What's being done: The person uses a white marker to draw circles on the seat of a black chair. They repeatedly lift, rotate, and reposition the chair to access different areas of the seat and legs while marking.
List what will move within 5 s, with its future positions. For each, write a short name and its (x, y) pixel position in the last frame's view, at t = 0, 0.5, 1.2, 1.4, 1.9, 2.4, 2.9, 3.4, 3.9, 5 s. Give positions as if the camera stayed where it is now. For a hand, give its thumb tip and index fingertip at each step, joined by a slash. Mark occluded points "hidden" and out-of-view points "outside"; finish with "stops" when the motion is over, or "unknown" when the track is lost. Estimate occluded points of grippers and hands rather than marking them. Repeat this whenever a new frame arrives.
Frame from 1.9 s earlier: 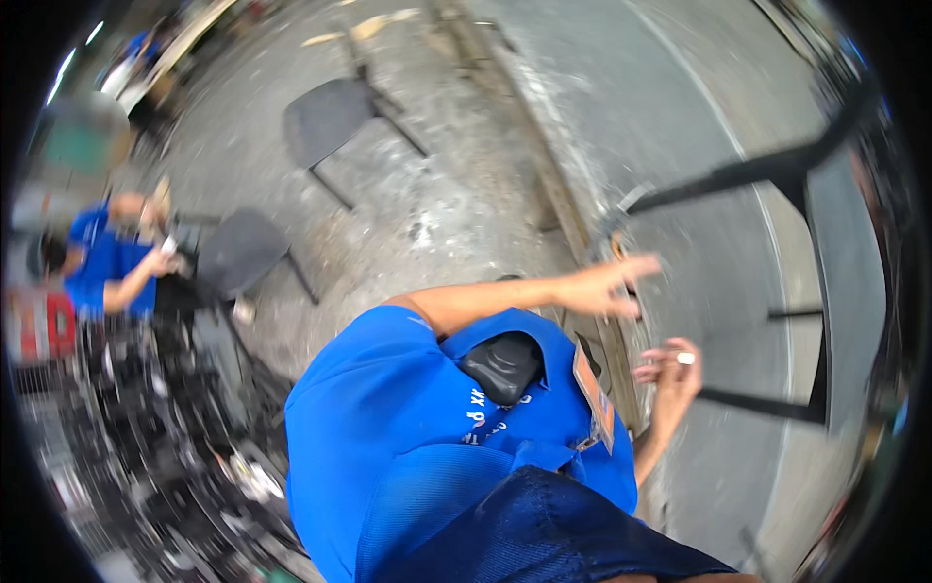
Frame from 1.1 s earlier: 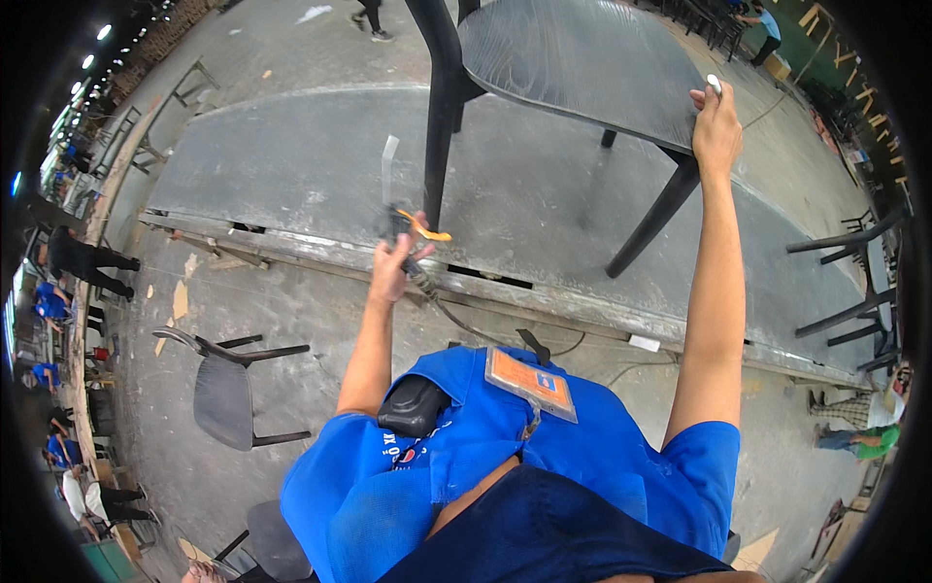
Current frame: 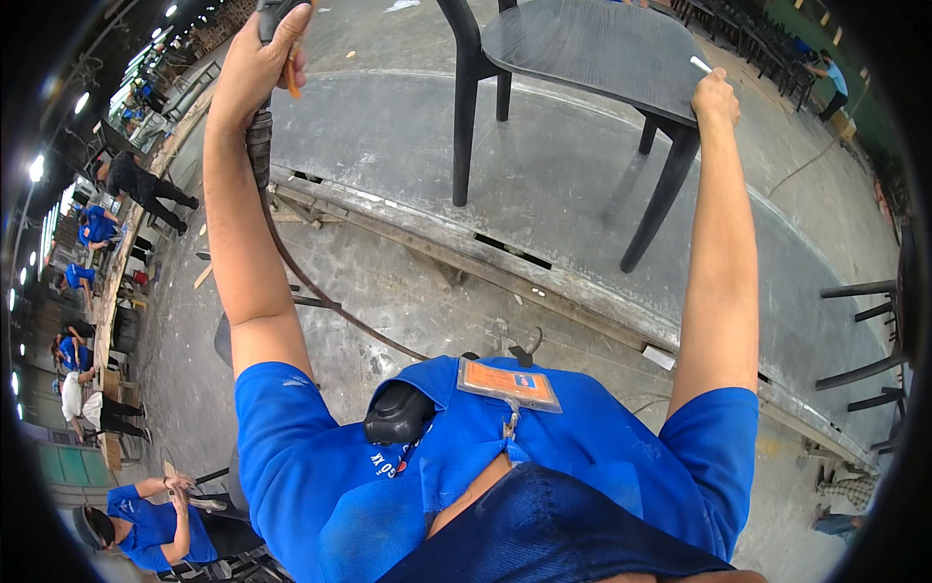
black wooden chair: (582, 55) (578, 79) (554, 141) (555, 142) (548, 143) (533, 171) (509, 174) (558, 162) (498, 162) (487, 128)
white marker: (703, 66) (719, 99) (766, 236) (755, 261) (740, 269) (744, 279) (707, 319) (710, 306) (656, 295) (667, 218)
air blow gun with orange trigger: (280, 22) (363, 125) (409, 42) (416, 22) (422, 215) (351, 334) (456, 245) hidden hidden hidden
left hand: (308, 13)/(297, 36) (376, 126)/(366, 116) (466, 53)/(439, 46) (458, 15)/(438, 33) (436, 206)/(453, 168) (372, 340)/(384, 323) (470, 242)/(468, 250) (474, 241)/(469, 247) (447, 231)/(446, 219) (300, 120)/(308, 123)
right hand: (712, 78)/(715, 80) (718, 114)/(727, 107) (749, 226)/(751, 217) (742, 245)/(737, 228) (730, 254)/(725, 234) (735, 263)/(731, 242) (710, 296)/(726, 260) (711, 289)/(711, 280) (662, 268)/(673, 244) (665, 189)/(679, 171)

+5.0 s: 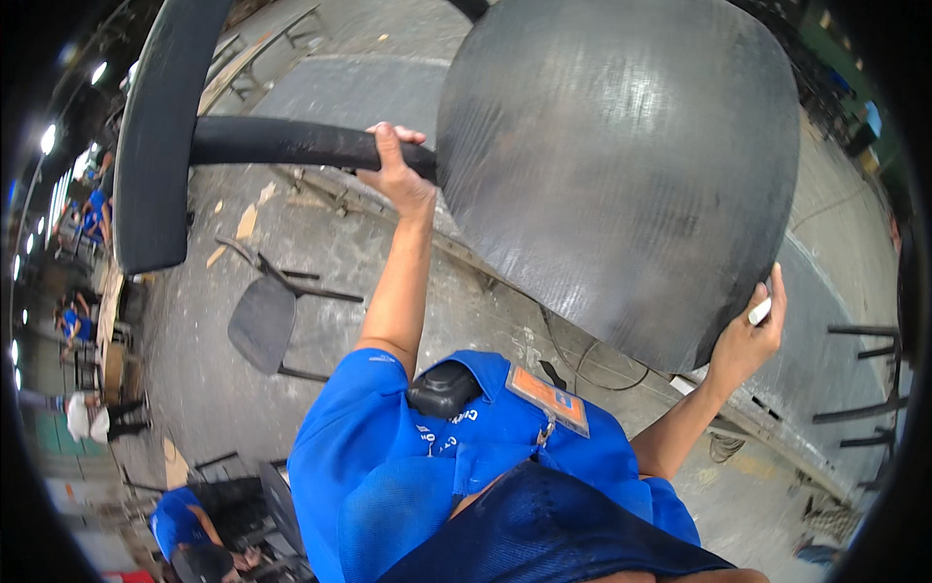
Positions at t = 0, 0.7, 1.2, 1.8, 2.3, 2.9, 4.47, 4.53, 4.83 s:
black wooden chair: (604, 175) (815, 270) (810, 273) (801, 255) (802, 257) (774, 285) (813, 260) (811, 263) (806, 255)
white marker: (760, 310) (846, 343) (845, 340) (833, 308) (826, 297) (674, 137) (300, 35) (319, 24) outside
left hand: (383, 125)/(389, 129) (681, 52)/outside (660, 42)/outside (727, 164)/(698, 108) (813, 323)/(818, 285) (679, 153)/(665, 129) (348, 22)/(299, 8) (415, 10)/outside outside
right hand: (766, 285)/(778, 268) (848, 348)/(860, 327) (846, 343)/(861, 322) (828, 298)/(842, 274) (818, 301)/(835, 276) (818, 283)/(848, 267) (799, 298)/(823, 277) (804, 294)/(827, 274) (808, 276)/(828, 257)

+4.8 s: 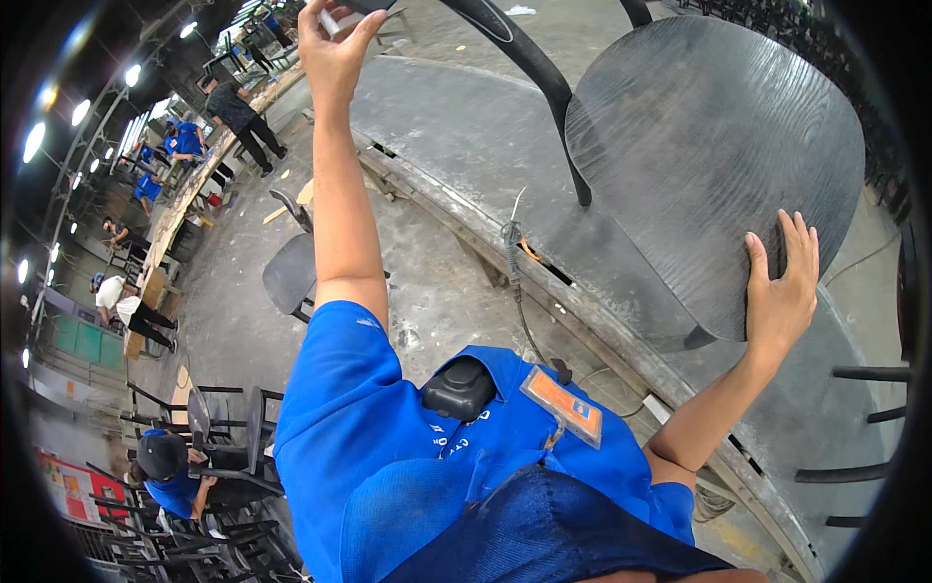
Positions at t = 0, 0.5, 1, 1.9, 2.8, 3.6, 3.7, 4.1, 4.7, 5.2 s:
black wooden chair: (699, 168) (718, 136) (751, 158) (799, 203) (791, 184) (785, 182) (782, 184) (761, 172) (771, 185) (753, 204)
white marker: (329, 23) hidden hidden (643, 149) (586, 194) (533, 199) (530, 194) (552, 153) (561, 178) (546, 205)
left hand: (376, 7)/outside outside outside (659, 138)/(656, 145) (600, 198)/(598, 185) (544, 199)/(546, 195) (543, 194)/(547, 191) (563, 148)/(565, 146) (573, 173)/(581, 184) (557, 200)/(563, 204)
right hand: (756, 235)/(786, 215) (807, 215)/(838, 220) (816, 236)/(838, 246) (857, 268)/(874, 269) outside outside outside (725, 329)/(746, 328) (766, 355)/(769, 354) (737, 391)/(742, 382)

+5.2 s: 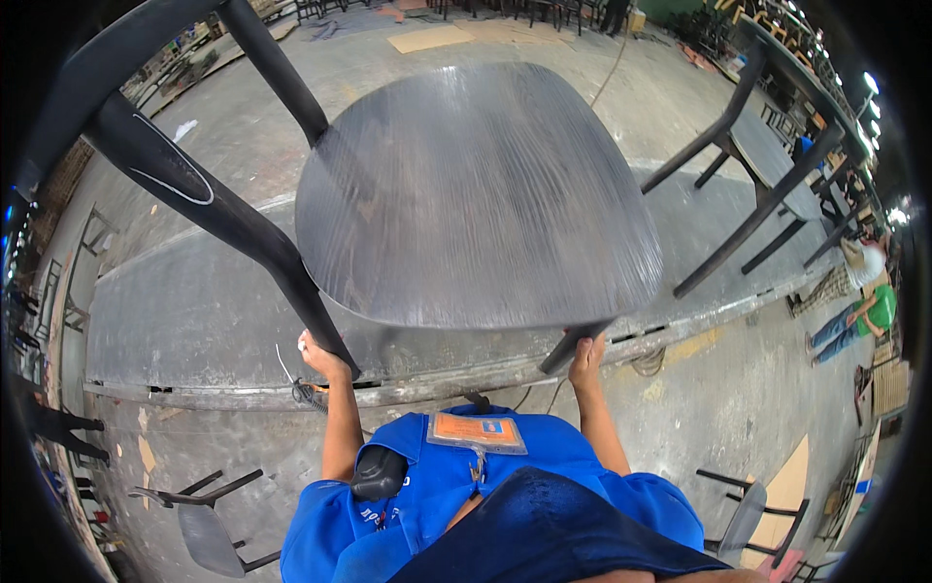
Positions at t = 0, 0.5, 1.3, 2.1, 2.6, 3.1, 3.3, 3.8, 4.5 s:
black wooden chair: (466, 197) (457, 214) (413, 94) (476, 140) (471, 166) (476, 164) (490, 173) (485, 158) (473, 151)
white marker: (301, 344) (304, 350) (276, 279) (266, 236) (263, 233) (254, 248) (254, 265) (324, 169) (302, 132)
left hand: (305, 332)/(312, 328) (303, 338)/(312, 334) (283, 264)/(273, 263) (286, 217)/(265, 220) (284, 219)/(264, 224) (263, 238)/(253, 234) (258, 253)/(244, 244) (333, 165)/(326, 159) (315, 127)/(310, 124)
right hand: (584, 340)/(581, 319) (591, 350)/(587, 327) (588, 199)/(585, 201) (539, 127)/(566, 111) (534, 141)/(558, 123) (534, 139)/(552, 119) (525, 155)/(554, 132) (517, 155)/(545, 139) (523, 173)/(543, 162)

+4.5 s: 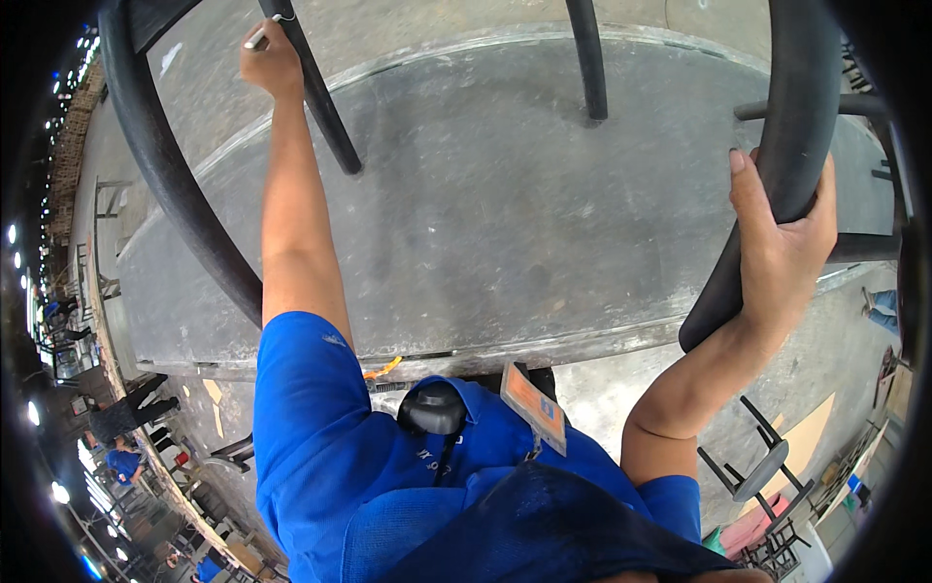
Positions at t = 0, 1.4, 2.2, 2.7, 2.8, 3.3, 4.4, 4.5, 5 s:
black wooden chair: (585, 36) outside outside outside outside outside outside outside (645, 26)
white marker: (258, 38) (660, 113) (686, 57) (681, 75) (679, 81) hidden hidden hidden hidden
air blow gun with orange trigger: (376, 373) (376, 373) (377, 349) (289, 424) (303, 409) (97, 386) (177, 472) (204, 470) (432, 501)
left hand: (277, 24)/(270, 21) (696, 129)/(671, 138) (395, 346)/(374, 356) (308, 413)/(319, 384) (321, 396)/(326, 360) (98, 316)/(108, 295) (182, 424)/(193, 426) (206, 424)/(219, 428) (452, 429)/(439, 400)
right hand: (734, 158)/(767, 143) (682, 199)/(677, 181) (690, 110)/(682, 90) (680, 144)/(674, 112) (678, 153)/(671, 120) (649, 207)/(651, 172) (630, 208)/(634, 187) (630, 189)/(633, 174) (601, 82)/(610, 89)

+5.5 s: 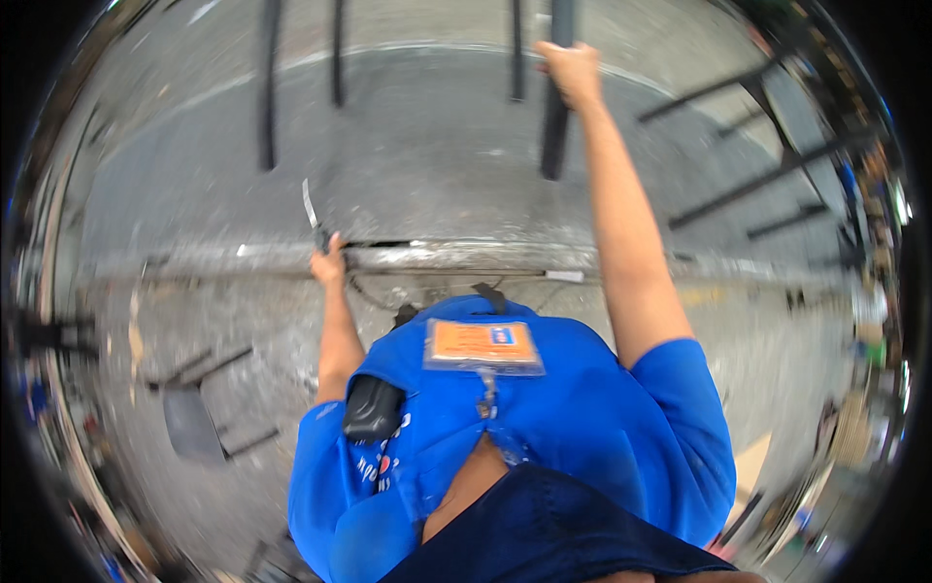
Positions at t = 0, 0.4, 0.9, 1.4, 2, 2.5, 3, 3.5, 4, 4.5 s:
black wooden chair: (517, 29) outside outside outside outside outside (329, 39) outside outside outside
white marker: hidden (521, 34) (494, 74) (456, 75) (389, 200) (308, 267) (264, 290) (243, 220) (227, 132) (222, 112)
left hand: (339, 233)/(321, 249) (344, 232)/(321, 218) (452, 98)/(464, 89) (455, 86)/(463, 82) (392, 203)/(410, 191) (310, 275)/(330, 270) (266, 303)/(284, 297) (275, 216)/(296, 218) (255, 124)/(253, 126) (249, 98)/(250, 104)
right hand: (537, 48)/(549, 63) (519, 60)/(528, 62) (490, 101)/(496, 101) (467, 100)/(493, 88) (418, 136)/(441, 113) (448, 95)/(481, 66) (465, 92)/(466, 89) (640, 77)/(622, 88) (599, 3)/(617, 12) outside

